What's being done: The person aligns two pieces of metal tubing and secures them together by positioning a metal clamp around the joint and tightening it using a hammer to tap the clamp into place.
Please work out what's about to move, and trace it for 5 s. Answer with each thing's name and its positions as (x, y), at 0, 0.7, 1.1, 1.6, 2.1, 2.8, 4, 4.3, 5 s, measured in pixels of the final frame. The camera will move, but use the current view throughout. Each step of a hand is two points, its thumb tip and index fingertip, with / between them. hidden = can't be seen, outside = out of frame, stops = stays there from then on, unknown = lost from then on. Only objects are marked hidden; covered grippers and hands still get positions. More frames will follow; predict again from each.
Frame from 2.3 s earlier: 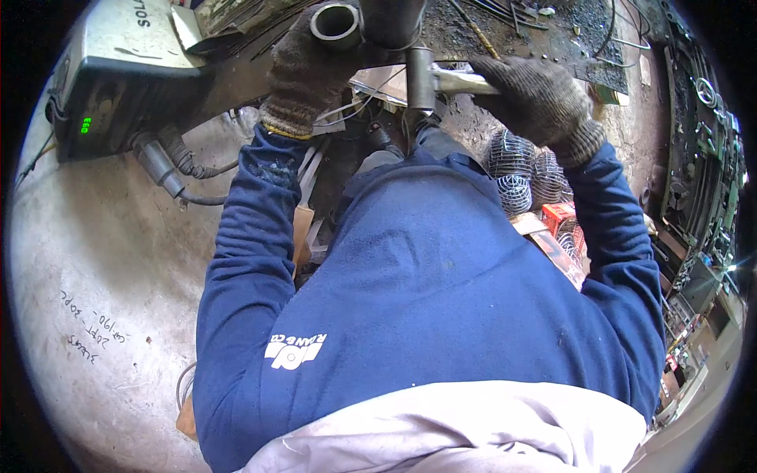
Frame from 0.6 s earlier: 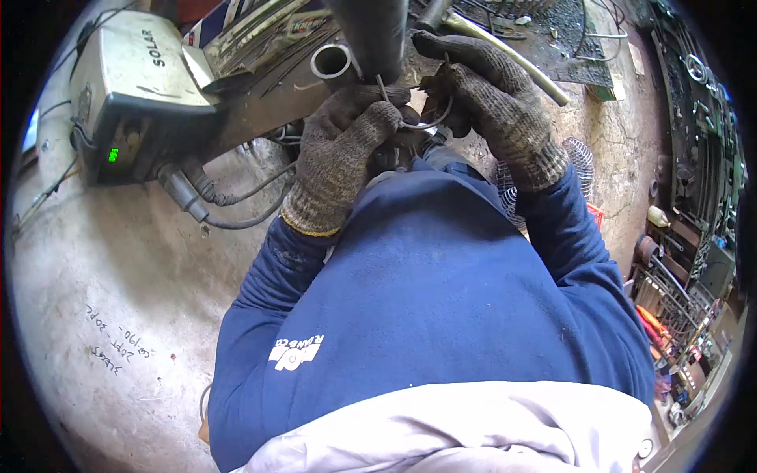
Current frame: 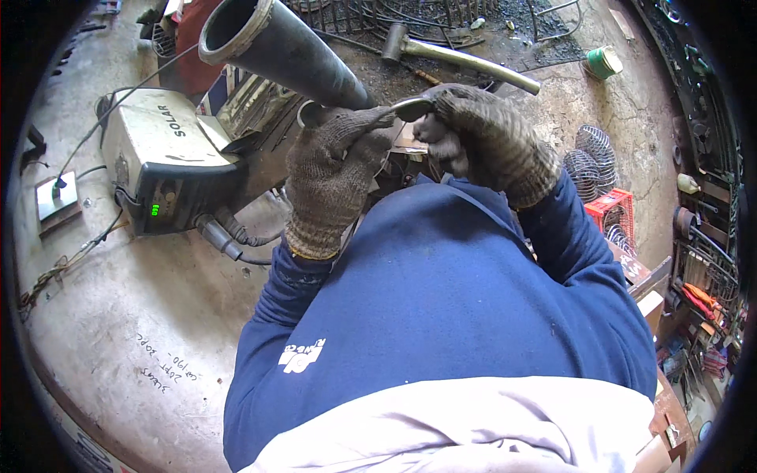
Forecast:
U-shaped metal rod clamp: (408, 105) (423, 62) (439, 62) (461, 3) outside hidden hidden hidden hidden
left hand: (385, 134)/(383, 111) (382, 125)/(396, 90) (393, 124)/(413, 90) (435, 73)/(443, 59) (443, 95)/(424, 79) (377, 166)/(372, 159) (250, 102)/(249, 97) (259, 99)/(251, 95) (231, 164)/(234, 164)
right hand: (439, 100)/(414, 110) (467, 111)/(439, 112) (482, 115)/(446, 111) (509, 57)/(472, 50) outside outside outside stops

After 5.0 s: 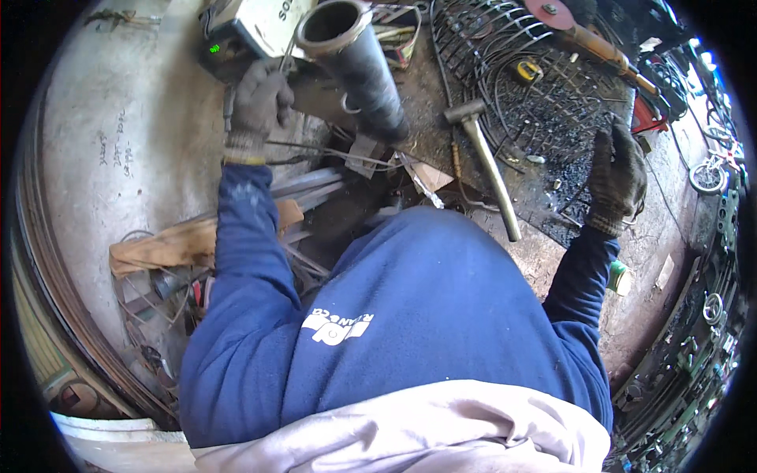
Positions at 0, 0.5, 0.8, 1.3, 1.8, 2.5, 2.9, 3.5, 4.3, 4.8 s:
thin metal rod: (287, 52) (367, 140) (375, 138) (387, 138) (382, 139) (390, 143) (378, 141) (378, 126) (377, 110) (375, 127)
left hand: (290, 72)/(293, 71) (344, 169)/(360, 152) (354, 165)/(367, 147) (383, 151)/(390, 134) (372, 155)/(386, 140) (388, 134)/(399, 96) (385, 133)/(394, 101) (343, 150)/(345, 122) (347, 158)/(348, 127) (359, 155)/(366, 122)
right hand: (606, 135)/(620, 126) (518, 149)/(527, 125) (433, 167)/(431, 145) (389, 163)/(393, 163) (369, 185)/(358, 172) (378, 175)/(379, 166) (367, 161)/(366, 164) (349, 181)/(338, 168) (350, 173)/(344, 177) (370, 170)/(364, 170)

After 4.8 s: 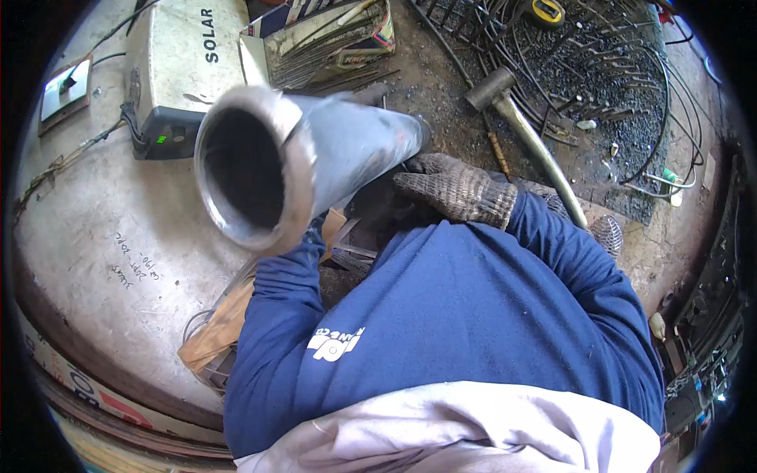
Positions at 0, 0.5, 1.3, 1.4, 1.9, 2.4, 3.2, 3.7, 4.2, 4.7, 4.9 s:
thin metal rod: (385, 135) (394, 164) (398, 106) hidden hidden hidden hidden hidden hidden (424, 147) (421, 148)
left hand: (380, 172)/(371, 131) (405, 150)/(390, 97) (438, 165)/(387, 94) (438, 166)/(395, 99) (425, 159)/(399, 115) (389, 157)/(379, 123) (355, 171)/(345, 139) (364, 162)/(356, 129) (371, 172)/(365, 140) (391, 144)/(381, 111) (407, 142)/(394, 97)
right hand: (401, 189)/(392, 185) (411, 170)/(437, 108) (449, 175)/(430, 134) (438, 167)/(421, 125) (475, 155)/(484, 87) (458, 144)/(448, 92) (451, 80)/(416, 59) (490, 96)/(440, 50) (457, 83)/(410, 59) (473, 128)/(480, 100) (445, 127)/(446, 117)

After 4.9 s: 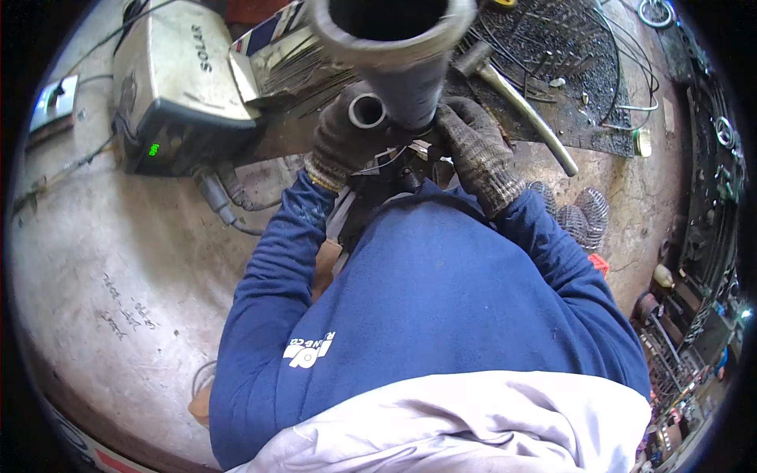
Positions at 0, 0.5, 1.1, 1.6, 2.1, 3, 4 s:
left hand: (405, 131)/(386, 90) (414, 141)/(391, 84) (415, 143)/(391, 90) (411, 145)/(390, 88) (414, 142)/(388, 90) (415, 143)/(401, 100) (417, 137)/(386, 84)
right hand: (438, 110)/(433, 106) (443, 110)/(437, 107) (449, 107)/(445, 97) (445, 110)/(442, 101) (495, 96)/(478, 68) (450, 46)/(412, 35) (443, 105)/(436, 102)

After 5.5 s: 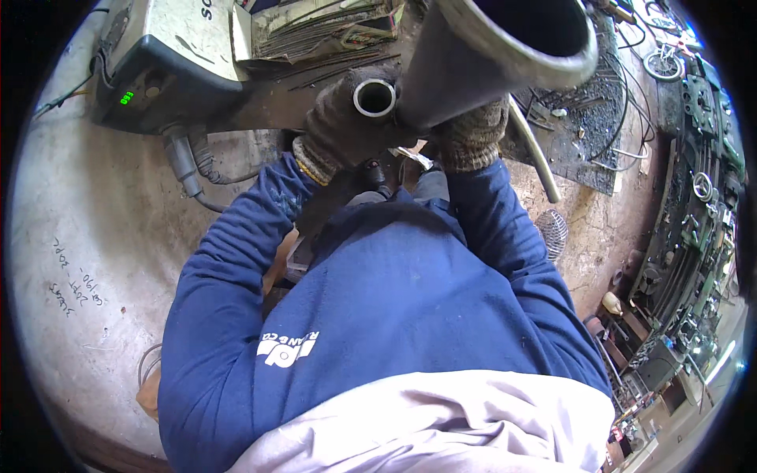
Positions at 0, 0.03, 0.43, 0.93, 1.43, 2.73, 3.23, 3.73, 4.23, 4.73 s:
thin metal rod: hidden hidden hidden hidden (423, 132) hidden (420, 127) (409, 176) (399, 168) (407, 174)
left hand: (414, 133)/(395, 79) (413, 136)/(396, 81) (410, 145)/(395, 82) (413, 143)/(398, 86) (414, 139)/(393, 82) (414, 135)/(395, 87) (413, 138)/(381, 72) (394, 193)/(397, 170) (370, 152)/(379, 144) (389, 167)/(408, 160)
right hand: (439, 73)/(470, 50) (443, 72)/(469, 48) (452, 76)/(456, 57) (453, 113)/(447, 109) (450, 107)/(444, 101) (478, 57)/(457, 29) (440, 105)/(432, 103) (437, 152)/(431, 135) (467, 154)/(449, 138) (441, 162)/(428, 144)

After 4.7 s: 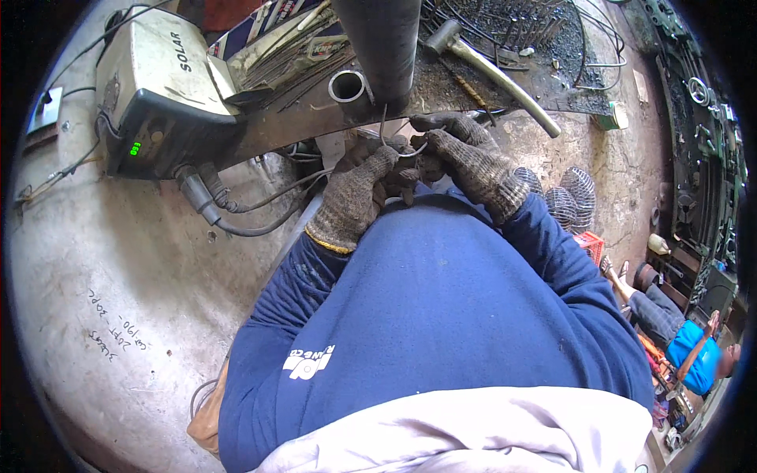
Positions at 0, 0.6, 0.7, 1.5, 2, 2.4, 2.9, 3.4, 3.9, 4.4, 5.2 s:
thin metal rod: (406, 155) (398, 136) (399, 131) (403, 112) stops
left hand: (386, 152)/(402, 142) (381, 133)/(396, 121) (383, 125)/(395, 115) (386, 112)/(388, 103) (384, 126)/(365, 118) (409, 124)/(355, 77) (402, 128)/(357, 81) stops
right hand: (433, 133)/(417, 122) (419, 108)/(416, 99) (419, 102)/(416, 96) (421, 85)/(412, 79) (421, 99)/(410, 81) (420, 89)/(413, 74) (420, 84)/(408, 78) (420, 84)/(409, 80) (420, 83)/(409, 78) (420, 82)/(411, 77) (401, 46)/(413, 24)

